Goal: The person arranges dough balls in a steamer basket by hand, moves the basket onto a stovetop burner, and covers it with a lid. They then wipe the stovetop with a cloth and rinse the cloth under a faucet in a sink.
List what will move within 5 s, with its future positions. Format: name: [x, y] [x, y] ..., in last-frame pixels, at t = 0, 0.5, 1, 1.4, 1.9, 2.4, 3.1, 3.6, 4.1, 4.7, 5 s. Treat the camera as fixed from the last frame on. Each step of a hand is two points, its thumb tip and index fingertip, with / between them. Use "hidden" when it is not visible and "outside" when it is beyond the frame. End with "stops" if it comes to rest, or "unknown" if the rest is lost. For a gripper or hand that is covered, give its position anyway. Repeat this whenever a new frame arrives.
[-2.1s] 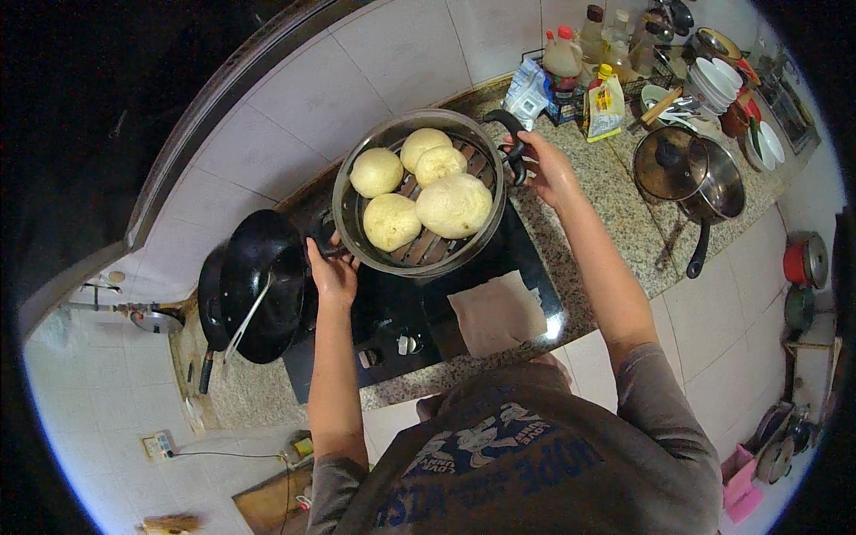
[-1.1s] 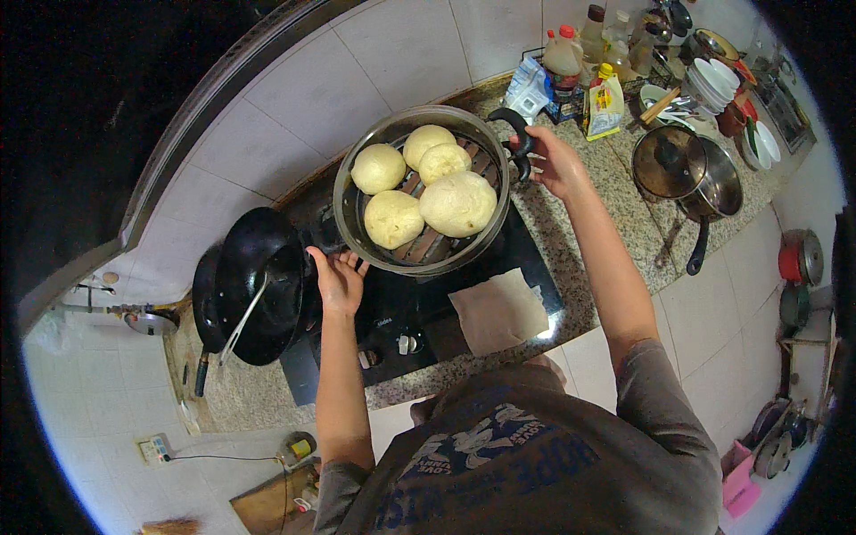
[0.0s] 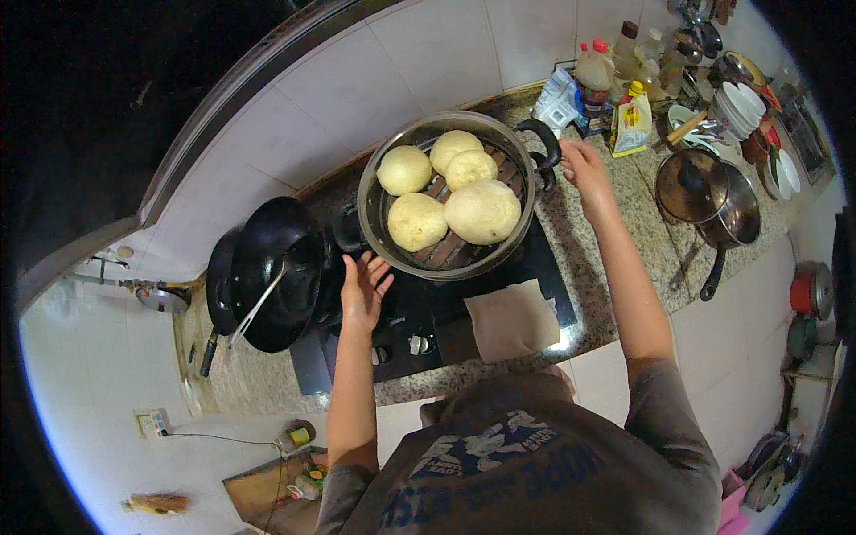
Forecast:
left hand: [346, 256]/[374, 252] [391, 312]/[392, 302] [399, 318]/[393, 302] [438, 328]/[439, 318] [435, 356]/[427, 333] [428, 328]/[427, 311] [709, 350]/[721, 330] [806, 401]/[806, 409] [744, 341]/[744, 337] [815, 383]/[814, 382] [814, 386]/[812, 384]
right hand: [562, 141]/[557, 147] [551, 141]/[549, 130] [563, 153]/[566, 145] [589, 173]/[583, 169] [619, 355]/[611, 353] [657, 383]/[650, 378] [764, 424]/[762, 420] [757, 468]/[755, 466] unknown

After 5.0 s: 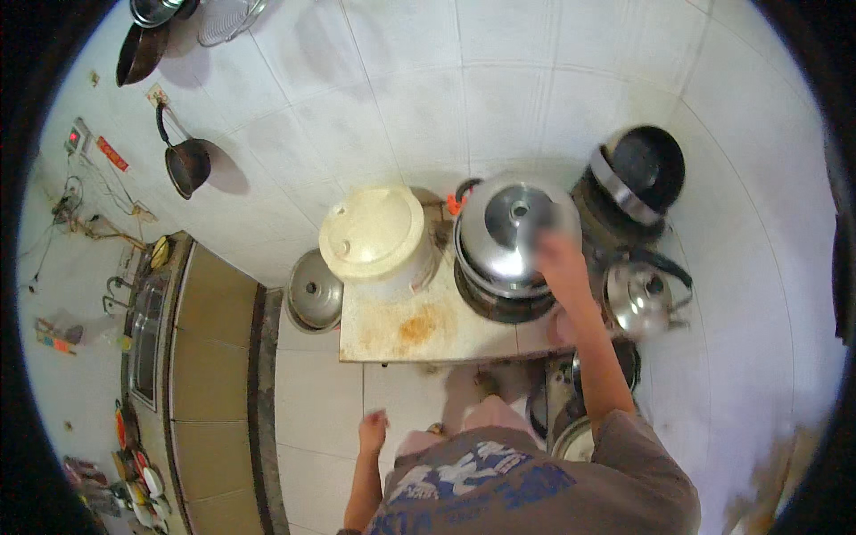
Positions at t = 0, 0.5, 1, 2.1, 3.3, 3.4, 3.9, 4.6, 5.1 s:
domed steel and glass lid: [519, 223] [519, 225] [336, 424] outside hidden hidden hidden hidden hidden
left hand: [382, 420]/[384, 416] [421, 505]/[420, 501] [426, 505]/[422, 500] outside unknown
right hand: [532, 261]/[539, 240] [517, 220]/[521, 201] [380, 442]/[350, 434] outside unknown

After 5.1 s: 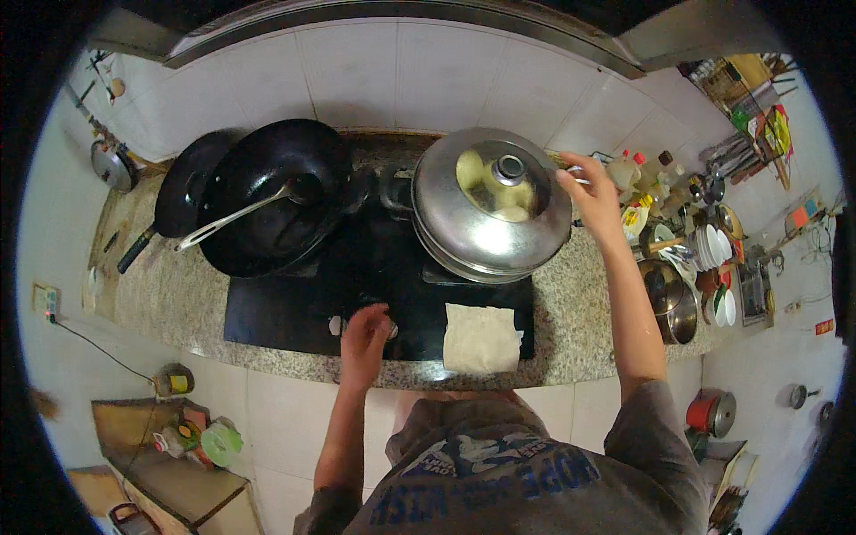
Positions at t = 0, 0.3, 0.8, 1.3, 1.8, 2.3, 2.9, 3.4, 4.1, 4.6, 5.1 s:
beige cleaning cloth: [481, 338] [481, 338] [481, 338] [481, 338] [481, 338] [481, 338] [481, 338] [481, 338] [439, 301] [449, 314] [491, 350]
left hand: [385, 324]/[385, 310] [395, 255]/[379, 220] [392, 203]/[372, 189] [391, 214]/[370, 195] [385, 338]/[375, 329] [391, 329]/[374, 332] [392, 335]/[376, 327] [387, 336]/[377, 332] [416, 316]/[420, 307] [481, 349]/[469, 330] [498, 377]/[502, 359]
right hand: [560, 175]/[562, 154] [587, 218]/[593, 212] [584, 204]/[574, 212] [580, 206]/[577, 208] [543, 327]/[539, 320] [511, 336]/[505, 334] [498, 347]/[492, 345] [492, 349]/[485, 346] [504, 343]/[498, 342] stops

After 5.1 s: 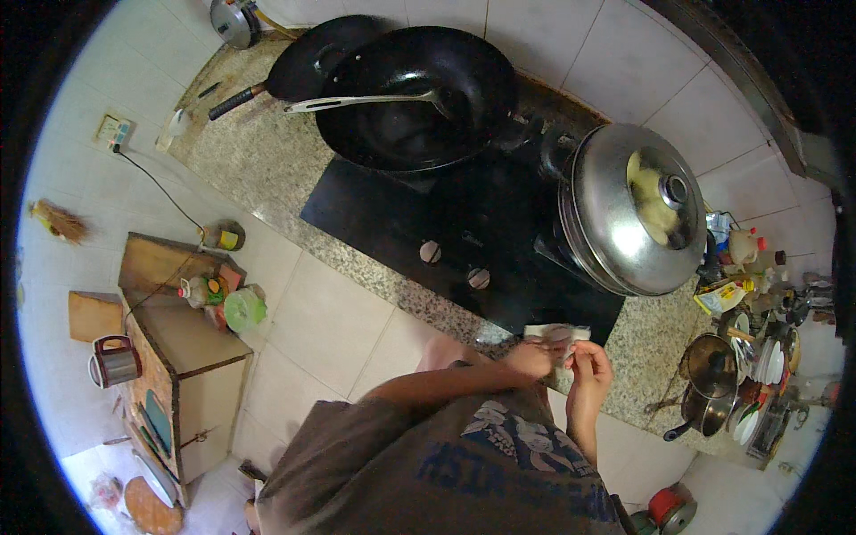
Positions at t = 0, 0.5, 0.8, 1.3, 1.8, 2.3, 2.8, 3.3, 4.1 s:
beige cleaning cloth: [556, 344] [301, 205] [478, 199] [585, 308] [629, 395] [673, 423] [713, 465] [741, 456] [746, 456]
left hand: [546, 372]/[558, 356] [320, 210]/[317, 191] [473, 219]/[492, 202] [568, 339]/[593, 326] [606, 401]/[629, 402] [660, 420]/[675, 421] [715, 453]/[719, 449] [736, 454]/[741, 444] [733, 459]/[739, 458]
right hand: [582, 349]/[577, 345] [594, 349]/[592, 342] [583, 373]/[581, 366] [586, 429]/[585, 423] [592, 511]/[594, 506] outside/[595, 534] outside outside/[669, 534] [709, 518]/[709, 516]

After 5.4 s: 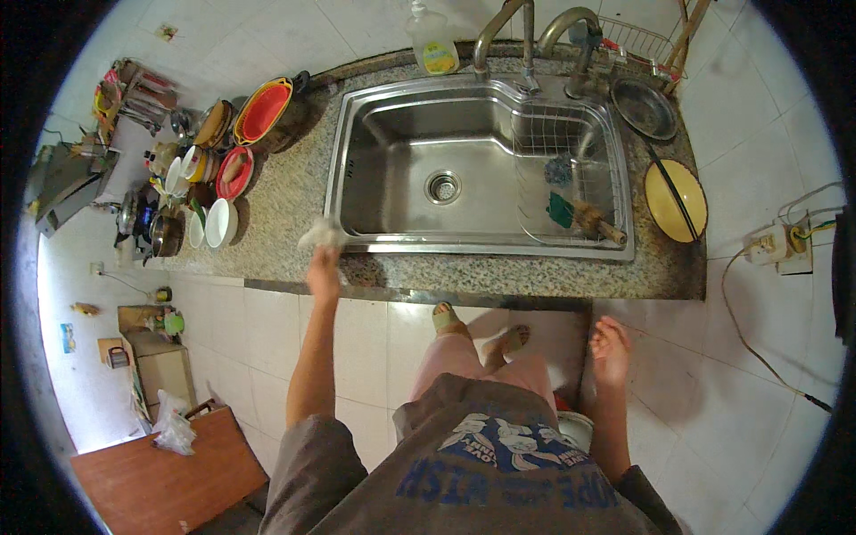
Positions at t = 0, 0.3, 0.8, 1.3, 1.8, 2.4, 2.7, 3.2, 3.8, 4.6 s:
beige cleaning cloth: [322, 235] [521, 236] [379, 231] [489, 252] [358, 240] [332, 186] [350, 119] [350, 122] [276, 185] [414, 80]
left hand: [334, 250]/[335, 250] [519, 252]/[518, 243] [382, 247]/[383, 229] [509, 274]/[499, 243] [390, 252]/[382, 235] [350, 202]/[346, 180] [364, 134]/[359, 115] [361, 143]/[354, 120] [286, 192]/[272, 184] [422, 95]/[423, 85]
right hand: [606, 329]/[606, 321] [593, 357]/[596, 350] [598, 355]/[598, 348] [613, 350]/[614, 342] [602, 346]/[602, 339] [574, 298]/[577, 290] [518, 272]/[524, 265] [505, 254]/[507, 250] [469, 235]/[467, 230] [488, 300]/[490, 295]

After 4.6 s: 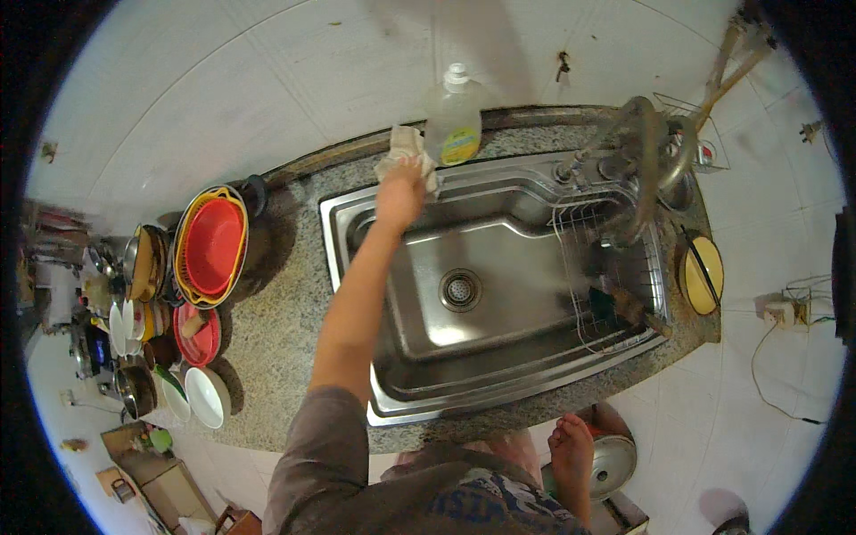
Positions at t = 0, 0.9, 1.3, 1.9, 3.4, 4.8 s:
beige cleaning cloth: [407, 160] [531, 164] [335, 201] [541, 258] hidden [562, 264]
left hand: [422, 182]/[418, 165] [517, 192]/[522, 181] [345, 222]/[341, 214] [504, 245]/[535, 241] [548, 219]/[529, 195] [569, 215]/[565, 229]
right hand: [569, 425]/[568, 418] [577, 443]/[577, 436] [567, 436]/[566, 428] [601, 257]/[601, 231] [561, 227]/[534, 221] [549, 279]/[550, 263]

